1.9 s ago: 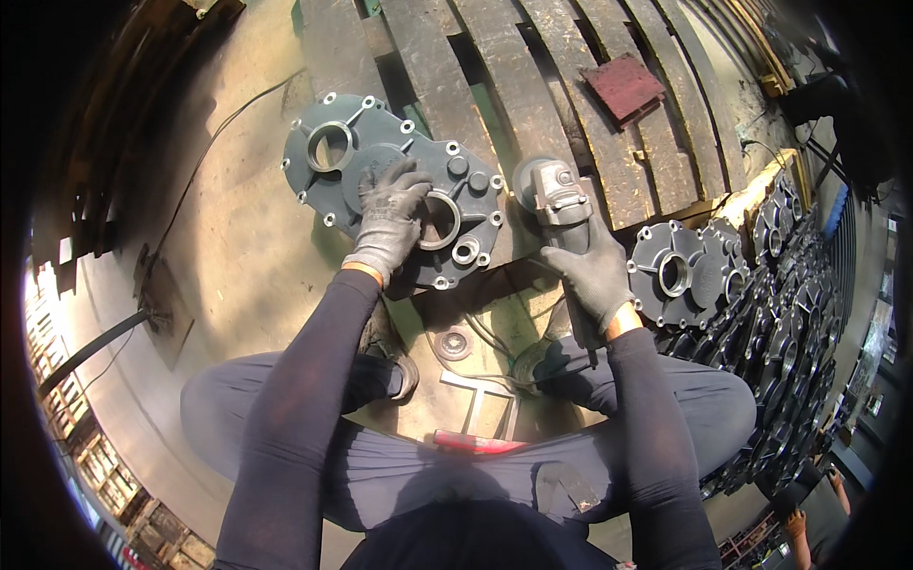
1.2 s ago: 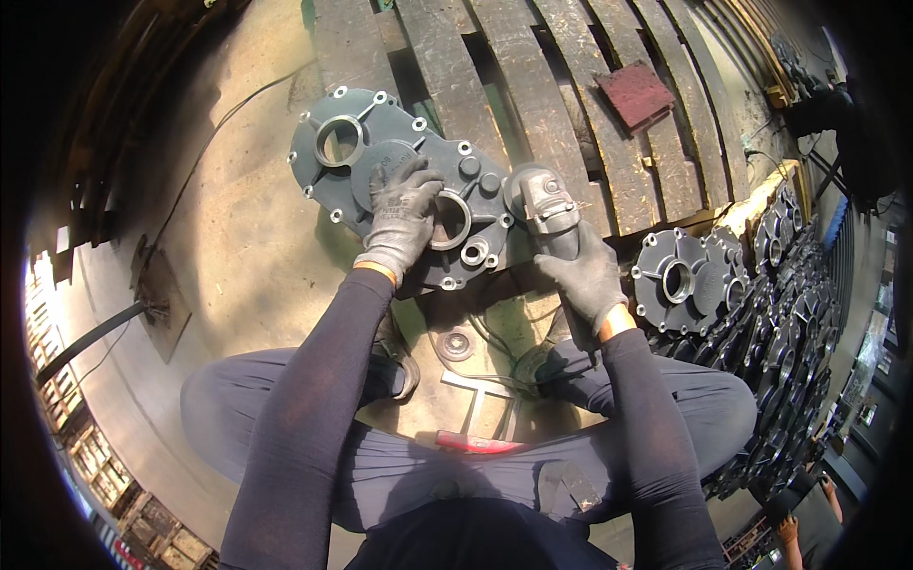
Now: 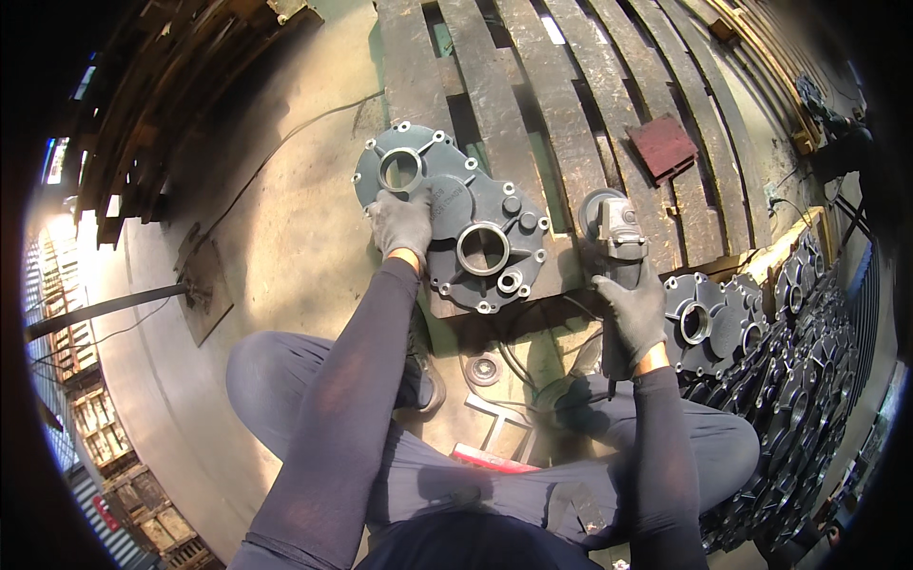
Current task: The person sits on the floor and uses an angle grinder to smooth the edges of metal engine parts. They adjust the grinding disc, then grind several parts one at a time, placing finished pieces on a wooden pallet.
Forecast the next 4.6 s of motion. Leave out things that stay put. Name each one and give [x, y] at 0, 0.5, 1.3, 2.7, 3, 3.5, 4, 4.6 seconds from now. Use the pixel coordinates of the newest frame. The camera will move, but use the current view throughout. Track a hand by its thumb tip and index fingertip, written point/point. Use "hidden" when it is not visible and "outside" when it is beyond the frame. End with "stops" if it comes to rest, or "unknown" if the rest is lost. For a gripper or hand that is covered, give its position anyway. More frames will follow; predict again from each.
grey metal gearbox cover: [449, 214] [456, 212] [519, 179] [503, 182] [502, 184] [505, 187] [496, 187] [492, 186]
angle grinder: [619, 256] [638, 251] [628, 258] [623, 245] [623, 248] [614, 254] [585, 256] [576, 252]
left hand: [424, 185]/[389, 199] [399, 164]/[387, 157] [550, 216]/[538, 191] [552, 252]/[561, 224] [547, 257]/[563, 226] [508, 221]/[508, 197] [496, 217]/[491, 197] [494, 216]/[488, 196]
right hand: [600, 280]/[619, 261] [625, 274]/[640, 257] [611, 278]/[628, 263] [605, 263]/[624, 254] [608, 267]/[626, 252] [597, 273]/[618, 257] [571, 279]/[592, 264] [562, 279]/[583, 257]

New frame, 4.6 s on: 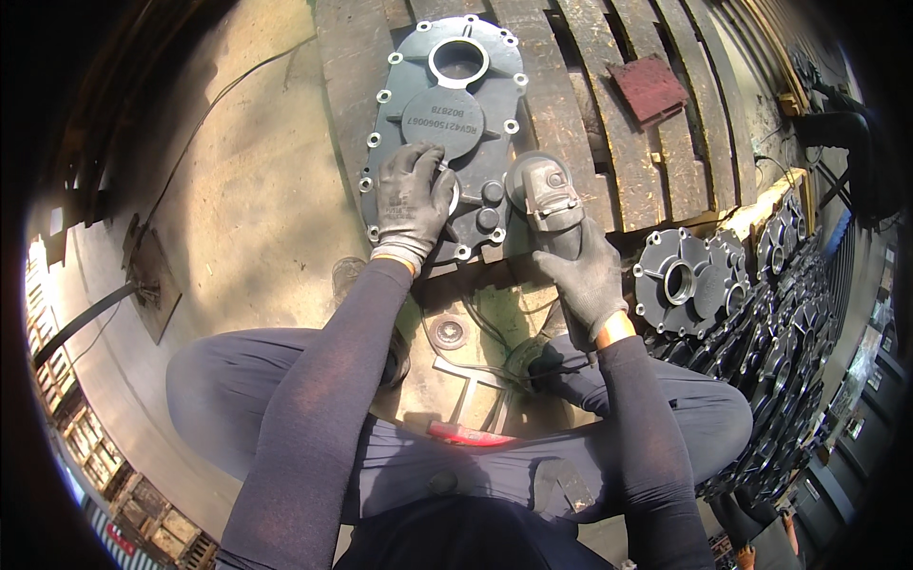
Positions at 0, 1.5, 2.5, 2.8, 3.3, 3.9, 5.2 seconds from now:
angle grinder: [556, 221] [570, 219] [573, 186] [549, 166] [555, 162] [552, 160] [616, 173]
left hand: [448, 176]/[439, 150] [446, 177]/[436, 152] [441, 171]/[433, 147] [438, 169]/[430, 145] [439, 169]/[432, 141] [440, 166]/[434, 140] [489, 171]/[447, 92]
right hand: [539, 257]/[564, 225] [552, 251]/[572, 225] [553, 212]/[577, 188] [530, 187]/[552, 168] [533, 185]/[558, 165] [532, 184]/[556, 165] [597, 195]/[613, 177]

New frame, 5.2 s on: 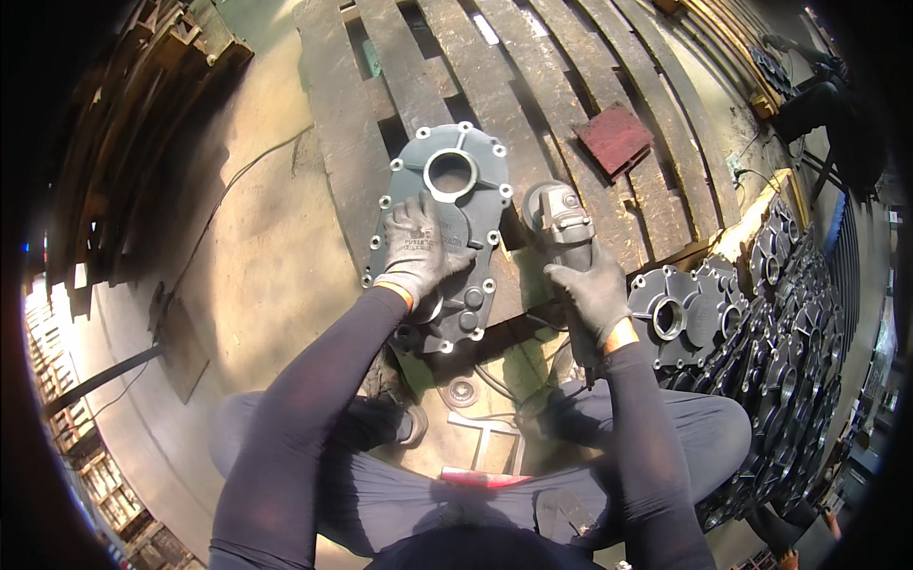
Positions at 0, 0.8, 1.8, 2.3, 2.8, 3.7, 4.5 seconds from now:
grey metal gearbox cover: [438, 235] [427, 268] [430, 266] [429, 262] stops
angle grinder: [569, 244] [544, 304] [557, 303] [572, 301] [566, 255] [558, 249] [595, 253]
left hand: [467, 255]/[424, 192] [446, 266]/[416, 221] [448, 265]/[417, 220] stops
right hand: [553, 267]/[570, 246] [529, 329]/[550, 303] [542, 330]/[564, 304] [553, 326]/[577, 306] [549, 279]/[572, 259] [541, 271]/[562, 253] [571, 270]/[588, 255]

